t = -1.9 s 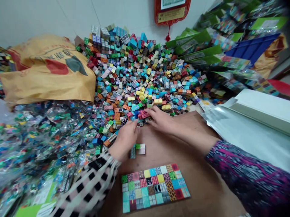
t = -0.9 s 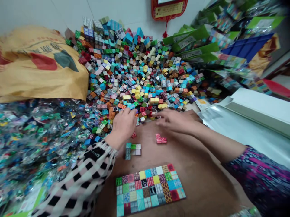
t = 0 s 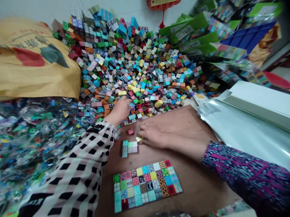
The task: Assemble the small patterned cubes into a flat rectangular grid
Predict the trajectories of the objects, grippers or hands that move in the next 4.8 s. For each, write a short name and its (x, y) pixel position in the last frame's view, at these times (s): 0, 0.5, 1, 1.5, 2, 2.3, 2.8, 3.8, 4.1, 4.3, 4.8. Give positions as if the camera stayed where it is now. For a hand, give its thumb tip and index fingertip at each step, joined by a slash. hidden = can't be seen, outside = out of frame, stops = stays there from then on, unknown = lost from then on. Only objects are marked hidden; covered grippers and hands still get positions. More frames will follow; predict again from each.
green and pale pink cube block: (133, 147) (133, 147) (133, 147) (133, 147) (133, 147) (133, 147) (133, 147) (138, 151) (137, 151) (137, 150) (136, 147)
teal and grey cube strip: (125, 149) (125, 149) (125, 149) (125, 149) (125, 149) (125, 149) (125, 149) (128, 154) stops
red brick-pattern cube cluster: (158, 136) (158, 136) (158, 136) (159, 136) (165, 137) (166, 137) (166, 143) hidden hidden hidden hidden
yellow cube pair: hidden (152, 120) (158, 126) (153, 138) (159, 136) (159, 139) (160, 144) hidden hidden hidden hidden
light blue patterned cube pair: hidden hidden (144, 128) (141, 133) (154, 138) hidden hidden (144, 146) (143, 147) (143, 147) hidden
left hand: (129, 107)/(131, 103) (128, 104)/(129, 102) (144, 126)/(145, 123) (140, 133)/(142, 128) (154, 142)/(159, 131) (160, 143)/(163, 133) (161, 148)/(161, 141) (132, 162)/(136, 141) (129, 161)/(133, 143) (130, 161)/(132, 143) (133, 160)/(135, 140)

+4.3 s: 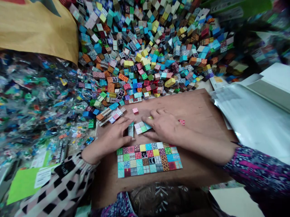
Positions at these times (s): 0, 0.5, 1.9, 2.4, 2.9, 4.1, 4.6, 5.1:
single red patterned cube: (135, 111) (135, 111) (135, 111) (135, 111) (135, 111) (135, 110) (157, 103) (158, 105)
left hand: (132, 137)/(135, 120) (135, 136)/(138, 118) (138, 136)/(141, 117) (141, 133)/(142, 121) (140, 133)/(142, 120) (143, 132)/(143, 119) (143, 134)/(141, 120) (109, 128)/(108, 125)
right hand: (143, 133)/(141, 119) (140, 129)/(139, 118) (146, 131)/(145, 129) (145, 98)/(147, 93) (153, 114)/(147, 109) (135, 111)/(135, 111) (156, 105)/(157, 105) (130, 112)/(127, 112)

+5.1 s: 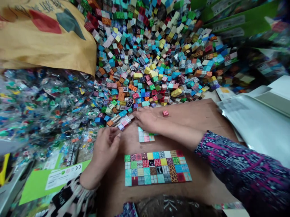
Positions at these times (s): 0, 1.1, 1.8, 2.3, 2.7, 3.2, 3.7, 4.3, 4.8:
bright blue cube pair: hidden hidden (142, 112) (159, 139) (160, 137) (160, 137) (160, 137) (178, 123) (189, 120)
lilac and black cube strip: hidden hidden (134, 109) (142, 116) (142, 116) (146, 112) (184, 132) (180, 132) (176, 136)
left hand: (119, 134)/(117, 131) (114, 132)/(114, 130) (116, 131)/(116, 127) (146, 144)/(147, 128) (148, 140)/(148, 125) (150, 142)/(148, 127) (152, 139)/(151, 125) (152, 137)/(152, 122) (154, 136)/(154, 123)
right hand: (138, 119)/(135, 118) (129, 113)/(127, 113) (145, 117)/(140, 114) (164, 140)/(163, 140) (156, 132)/(154, 128) (148, 116)/(149, 114) (179, 133)/(179, 131) (179, 127)/(178, 125) (178, 137)/(176, 138)

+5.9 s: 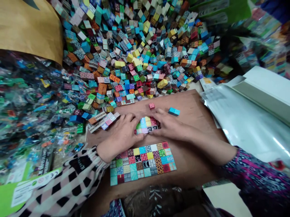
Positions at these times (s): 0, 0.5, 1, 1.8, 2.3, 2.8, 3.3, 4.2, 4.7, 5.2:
green and pale pink cube block: (138, 125) (135, 125) (122, 134) (121, 138) stops
teal and grey cube strip: hidden (127, 130) (113, 140) (112, 145) hidden hidden hidden hidden hidden (111, 147)
red brick-pattern cube cluster: (154, 122) (152, 123) hidden hidden (140, 135) stops
yellow cube pair: (148, 122) (147, 123) (135, 133) (135, 135) stops
light blue patterned cube pair: (143, 123) (142, 124) (129, 133) (130, 137) stops
lilac and black cube strip: (150, 129) (149, 129) (135, 140) (136, 145) stops
left hand: (142, 133)/(141, 118) (132, 136)/(133, 121) (113, 141)/(117, 126) (110, 142)/(118, 130) (115, 140)/(122, 130) (117, 143)/(124, 132) (127, 142)/(132, 131) (133, 140)/(138, 130) (124, 142)/(129, 130) (96, 156)/(103, 139)
right hand: (152, 132)/(145, 116) (149, 133)/(143, 119) (135, 144)/(130, 132) (132, 156)/(129, 134) (126, 188)/(118, 161) (126, 182)/(119, 159) (136, 190)/(125, 166) (138, 181)/(129, 163) (158, 166)/(151, 145) (153, 147)/(148, 128)

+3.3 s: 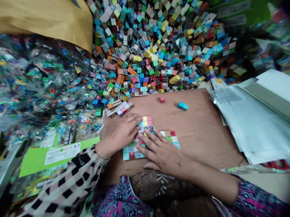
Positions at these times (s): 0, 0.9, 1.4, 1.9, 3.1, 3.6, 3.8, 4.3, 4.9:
purple, pink and white cube block: (122, 108) (122, 108) (122, 108) (122, 108) (122, 108) (123, 109) (123, 108) (129, 109) (138, 109)
white striped cube strip: (112, 112) (112, 112) (112, 112) (112, 112) (112, 112) (113, 111) (113, 111) (120, 112) (131, 108)
left hand: (138, 127)/(142, 119) (142, 126)/(148, 119) (136, 125)/(140, 117) (113, 133)/(118, 121) unknown
right hand: (142, 167)/(135, 146) (145, 161)/(137, 145) (165, 147)/(160, 129) (162, 130)/(157, 116) (147, 135)/(147, 123) (134, 110)/(126, 104) (132, 111)/(126, 106) (133, 111)/(131, 106) (139, 112)/(136, 106)

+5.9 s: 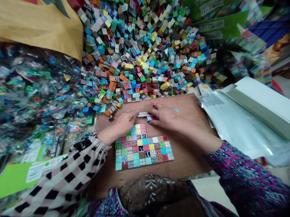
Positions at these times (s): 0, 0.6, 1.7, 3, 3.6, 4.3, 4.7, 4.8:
purple, pink and white cube block: (151, 118) (154, 115) (154, 115) (156, 121) (157, 124) (156, 119) stops
left hand: (135, 116)/(140, 113) (138, 116)/(141, 115) (137, 113)/(138, 112) (137, 118)/(139, 112) (141, 140)/(139, 125) (146, 119)/(149, 113) (147, 118)/(150, 115) (148, 119)/(151, 116)
right hand: (150, 121)/(148, 113) (166, 112)/(163, 107) (158, 102)/(156, 102) (159, 122)/(158, 120) (159, 127)/(160, 124) (158, 123)/(159, 118) (159, 123)/(159, 119) (164, 117)/(164, 115)

